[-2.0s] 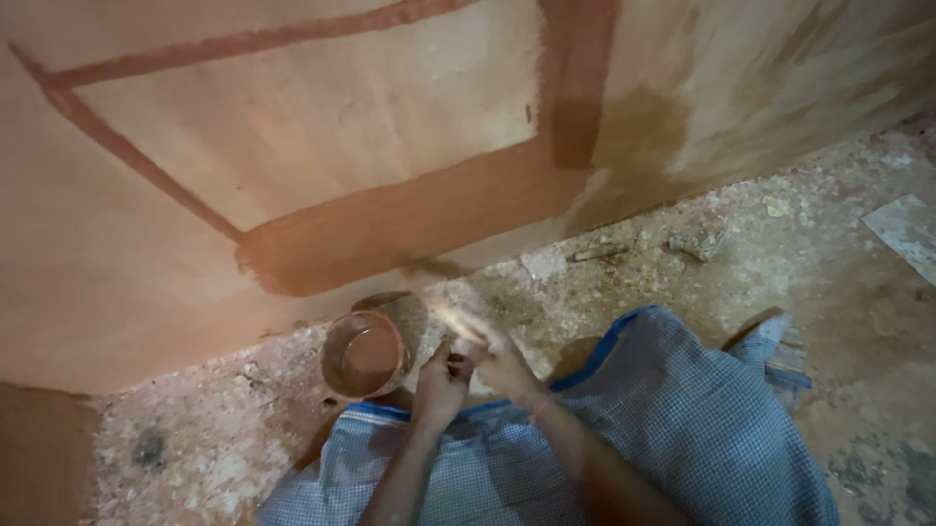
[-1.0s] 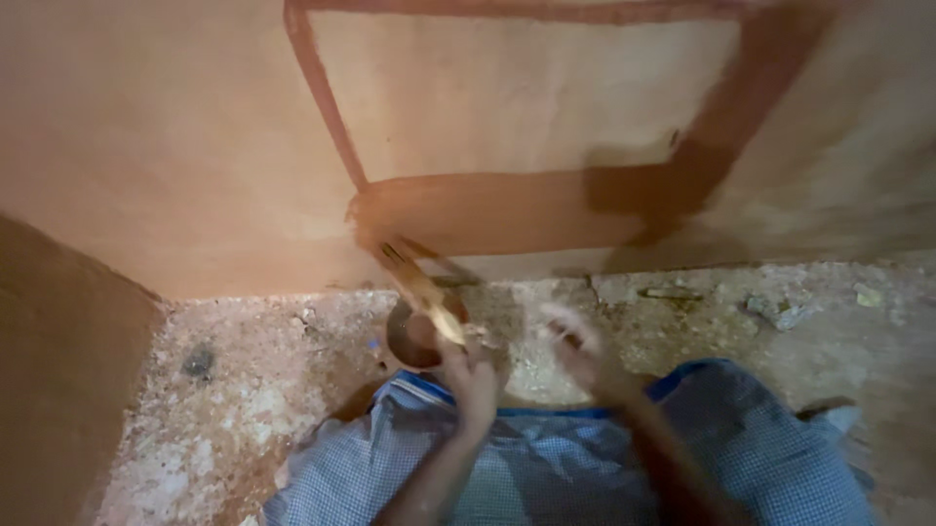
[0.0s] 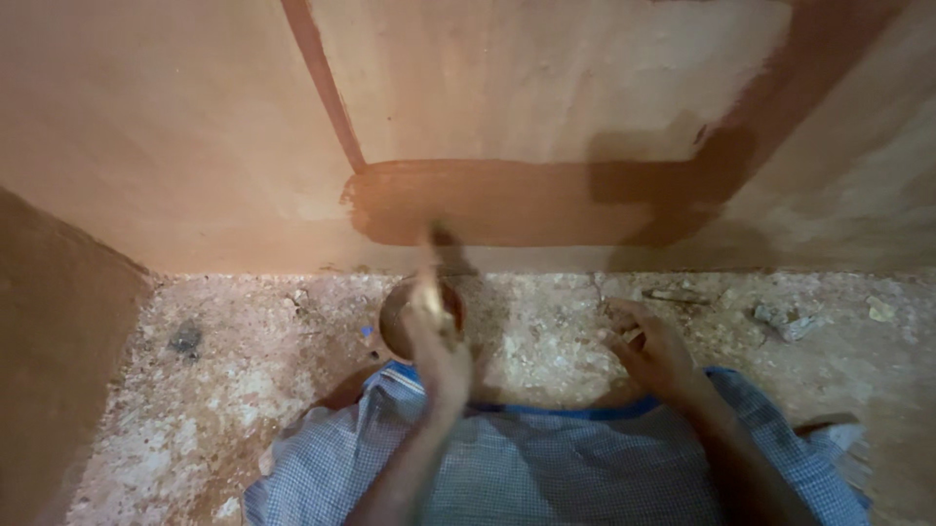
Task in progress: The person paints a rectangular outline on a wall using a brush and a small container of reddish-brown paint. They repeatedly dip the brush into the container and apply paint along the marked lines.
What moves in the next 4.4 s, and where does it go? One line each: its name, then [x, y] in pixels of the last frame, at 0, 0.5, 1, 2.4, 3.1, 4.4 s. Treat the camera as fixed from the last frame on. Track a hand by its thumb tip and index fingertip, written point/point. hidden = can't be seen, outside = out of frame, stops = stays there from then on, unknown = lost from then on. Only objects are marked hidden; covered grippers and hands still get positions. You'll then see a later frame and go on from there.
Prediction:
wooden-handled paintbrush: [427, 273] [409, 250] [477, 265] [408, 256] [430, 257] [547, 280]
left hand: [451, 341]/[419, 302] [437, 304]/[403, 280] [478, 319]/[461, 289] [440, 304]/[406, 277] [465, 308]/[429, 276] [522, 342]/[520, 311]
right hand: [604, 335]/[612, 301] [605, 336]/[614, 299] [598, 342]/[609, 330] [593, 364]/[606, 315] [589, 360]/[595, 317] [587, 364]/[597, 319]

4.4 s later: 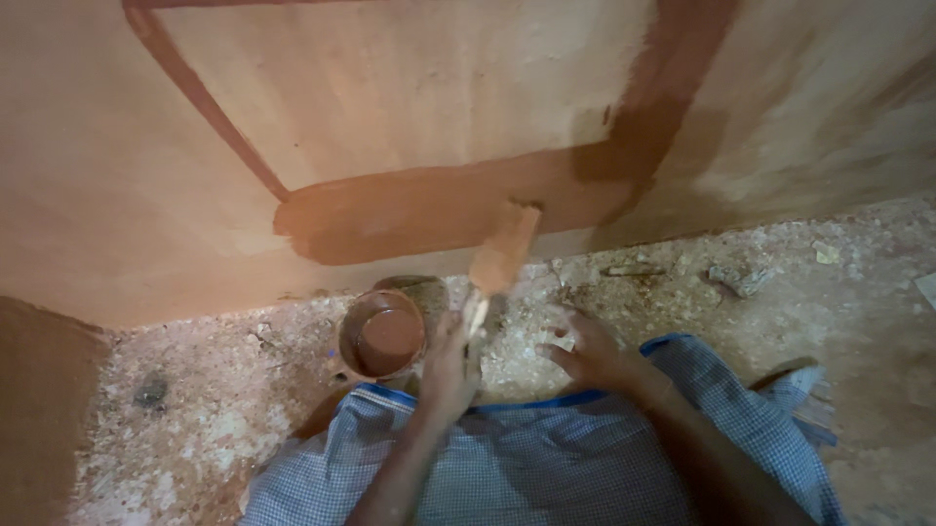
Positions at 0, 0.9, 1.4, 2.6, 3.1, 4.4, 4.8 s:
wooden-handled paintbrush: [493, 275] [515, 281] [459, 299] [574, 260] [526, 267] [540, 278] [439, 306]
left hand: [476, 339]/[471, 310] [516, 347]/[491, 315] [346, 301]/[362, 299] [332, 303]/[347, 311] [361, 309]/[377, 314] stops
right hand: [544, 351]/[550, 305] [532, 350]/[526, 321] [478, 344]/[481, 334] [546, 294]/[554, 275] [521, 305]/[533, 280] [522, 313]/[538, 294] [462, 343]/[462, 318]

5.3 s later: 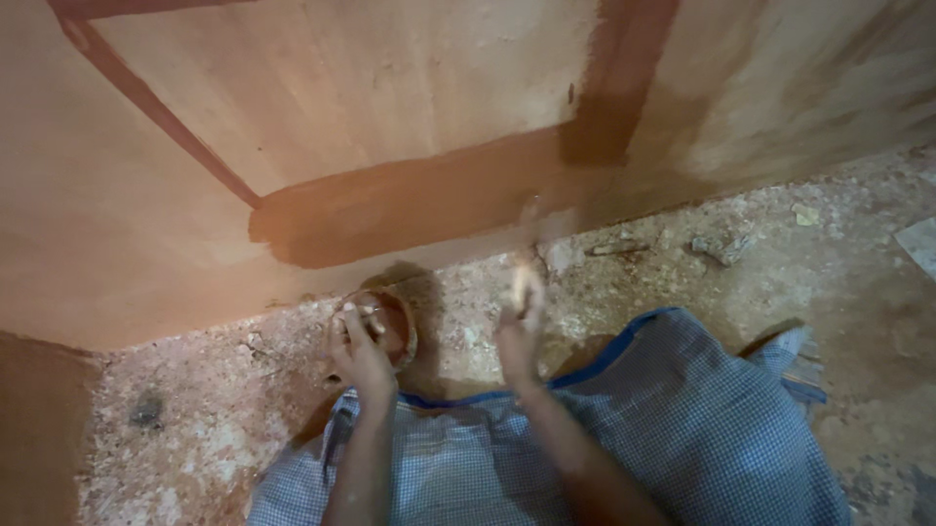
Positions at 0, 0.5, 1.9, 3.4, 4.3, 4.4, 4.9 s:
wooden-handled paintbrush: [525, 260] [562, 242] [365, 255] [421, 250] [612, 242] [597, 236] [586, 247]
left hand: [347, 310]/[364, 314] [333, 314]/[350, 313] [302, 312]/[323, 315] [322, 312]/[341, 313] [342, 316]/[356, 312] [345, 311]/[361, 310] [359, 315]/[364, 300]
right hand: [503, 301]/[522, 285] [533, 292]/[566, 270] [376, 311]/[386, 276] [441, 315]/[453, 282] [575, 278]/[603, 259] [560, 276]/[580, 254] [556, 293]/[580, 271]

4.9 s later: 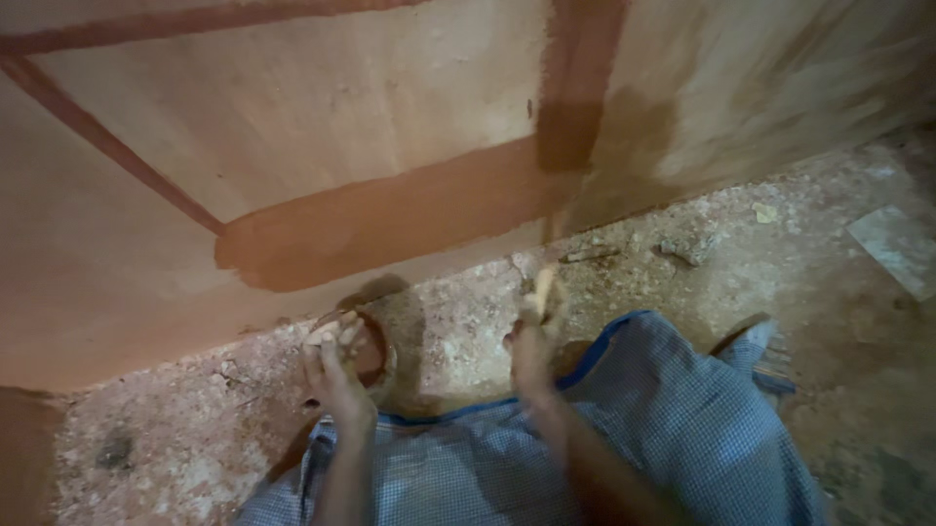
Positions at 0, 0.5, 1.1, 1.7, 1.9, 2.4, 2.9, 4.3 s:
wooden-handled paintbrush: [550, 257] [470, 273] [436, 302] [456, 288] [418, 303] [481, 279] [545, 260] [554, 259]
left hand: [325, 337]/[331, 321] [323, 340]/[332, 330] [333, 339]/[347, 334] [338, 338]/[345, 314] [335, 337]/[341, 311] [343, 335]/[347, 313] [341, 333]/[345, 315] [340, 337]/[347, 328]
right hand: [523, 304]/[545, 281] [480, 322]/[487, 304] [463, 334]/[458, 310] [463, 333]/[469, 301] [455, 343]/[451, 316] [478, 323]/[491, 291] [513, 313]/[531, 297] [521, 304]/[539, 292]

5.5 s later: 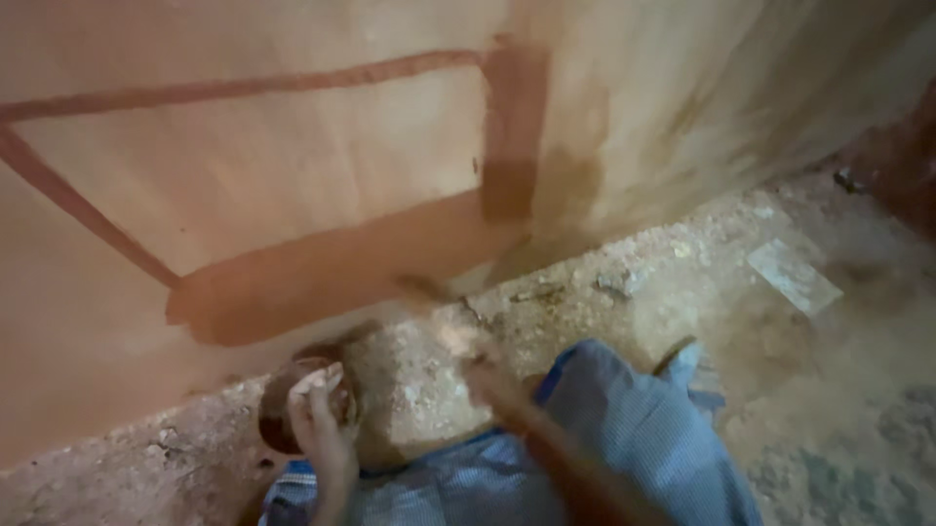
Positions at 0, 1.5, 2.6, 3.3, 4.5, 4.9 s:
wooden-handled paintbrush: [436, 319] [527, 270] [542, 279] [504, 292] [222, 349] [241, 347]
left hand: [317, 385]/[321, 377] [334, 384]/[341, 376] [342, 384]/[346, 378] [269, 385]/[284, 379] [152, 430]/[173, 418] [158, 437]/[171, 422]
right hand: [462, 364]/[461, 344] [530, 327]/[534, 298] [528, 327]/[538, 305] [505, 336]/[499, 338] [263, 403]/[267, 370] [273, 407]/[275, 373]

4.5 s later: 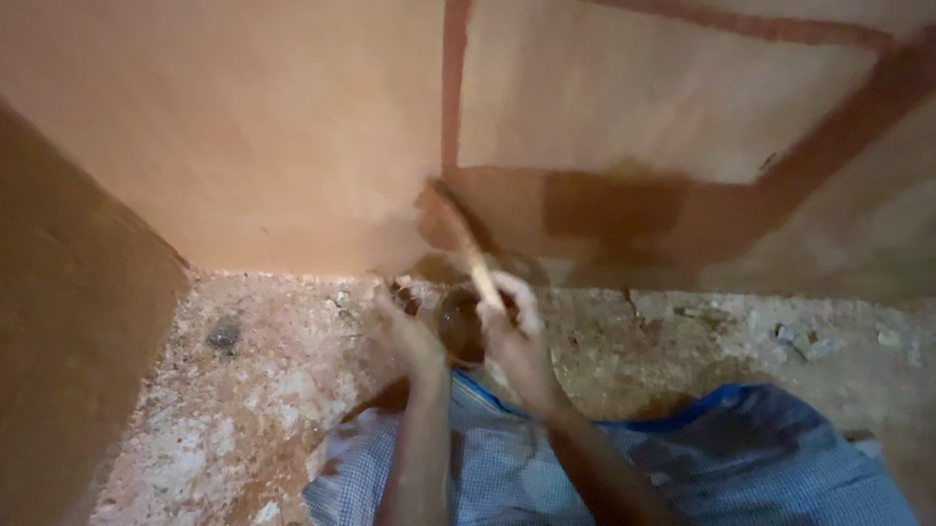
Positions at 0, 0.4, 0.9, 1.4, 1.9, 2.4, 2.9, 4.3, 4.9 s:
wooden-handled paintbrush: [468, 248] [480, 253] [519, 268] [744, 298] [725, 281] [625, 279] [669, 302] [555, 312] [587, 311]
left hand: [378, 291]/[388, 288] [380, 299]/[385, 291] [397, 296]/[406, 289] [419, 299]/[424, 298] [441, 298]/[449, 299] [458, 302]/[466, 309] [465, 307]/[472, 315] [468, 308]/[477, 313] [468, 309]/[480, 317]
right hand: [489, 311]/[494, 283] [491, 318]/[496, 289] [519, 325]/[527, 301] [694, 334]/[722, 320] [700, 333]/[723, 301] [637, 342]/[638, 307] [653, 342]/[676, 321] [570, 363]/[570, 332] [593, 352]/[598, 321]

